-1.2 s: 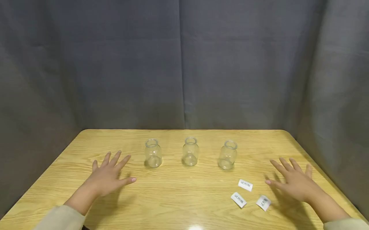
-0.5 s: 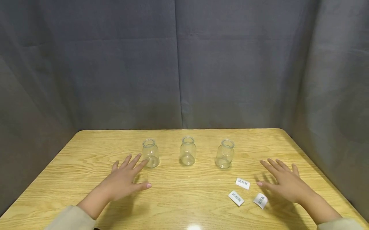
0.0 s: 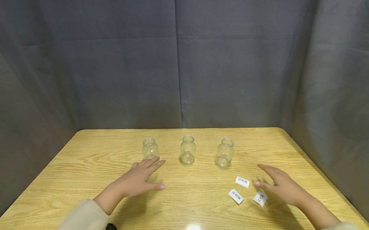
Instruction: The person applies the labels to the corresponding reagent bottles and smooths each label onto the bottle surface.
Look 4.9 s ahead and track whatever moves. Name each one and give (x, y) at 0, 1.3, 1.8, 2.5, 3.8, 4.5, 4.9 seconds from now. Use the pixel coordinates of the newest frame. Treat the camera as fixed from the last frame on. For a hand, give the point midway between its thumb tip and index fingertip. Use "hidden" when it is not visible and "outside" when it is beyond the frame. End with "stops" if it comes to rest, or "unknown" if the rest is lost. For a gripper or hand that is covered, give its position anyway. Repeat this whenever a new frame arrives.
white printed label: (236, 196) (236, 196) (236, 196) (236, 196) (236, 193) (235, 186) (232, 187)
left hand: (167, 169) (200, 173) (210, 181) (221, 186) (229, 185) (228, 180) (226, 179)
right hand: (253, 170) (242, 178) (240, 184) (240, 189) (237, 187) (236, 178) (231, 180)

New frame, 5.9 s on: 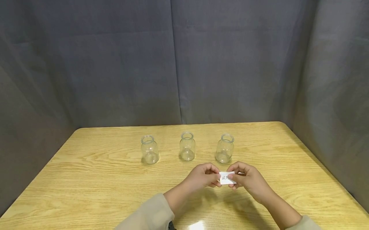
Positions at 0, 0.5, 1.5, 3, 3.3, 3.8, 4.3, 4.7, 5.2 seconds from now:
white printed label: (227, 178) (227, 184) (226, 189) (218, 185) (219, 187) (220, 188) (221, 188) (220, 190) (217, 191)
left hand: (219, 172) (218, 176) (217, 182) (216, 179) (217, 181) (216, 182) (211, 180) (208, 180) (203, 182)
right hand: (225, 171) (224, 176) (224, 179) (217, 183) (216, 183) (218, 182) (218, 181) (219, 184) (219, 186)

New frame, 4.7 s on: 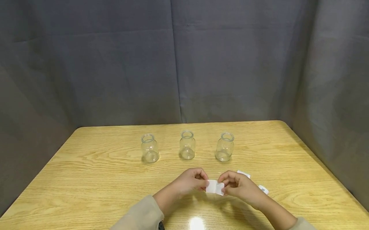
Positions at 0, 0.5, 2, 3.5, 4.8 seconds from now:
white printed label: (220, 188) (217, 190) (206, 183) (164, 168) (151, 158)
blank white label backing paper: (211, 187) (208, 188) (202, 201) (202, 201) hidden
left hand: (208, 179) (204, 180) (199, 176) (162, 164) (150, 156)
right hand: (218, 182) (219, 185) (205, 175) (170, 162) (158, 153)

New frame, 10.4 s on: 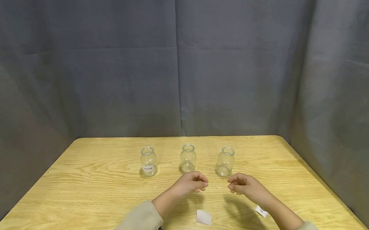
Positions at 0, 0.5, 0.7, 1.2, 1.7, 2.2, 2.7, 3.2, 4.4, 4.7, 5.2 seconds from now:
white printed label: hidden (244, 192) (244, 192) (244, 192) (242, 191) (242, 188) (238, 184) (232, 177) (217, 171) (213, 174) (207, 174)
left hand: (207, 179) (222, 181) (225, 182) (231, 182) (234, 182) (233, 181) (230, 176) (225, 172) (212, 169) (207, 169) (201, 169)
right hand: (227, 179) (245, 181) (248, 182) (248, 183) (246, 182) (244, 182) (238, 180) (234, 172) (220, 166) (215, 169) (209, 169)

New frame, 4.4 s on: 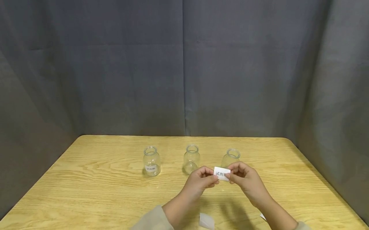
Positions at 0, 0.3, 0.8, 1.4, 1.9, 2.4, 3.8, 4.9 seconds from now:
white printed label: (222, 174) (218, 177) (211, 178) (209, 182) (209, 186) (209, 189) (210, 194) (209, 195)
left hand: (216, 172) (211, 171) (205, 171) (202, 176) (202, 180) (202, 183) (202, 187) (202, 190)
right hand: (224, 169) (220, 172) (213, 171) (210, 174) (210, 178) (210, 180) (208, 186) (209, 187)

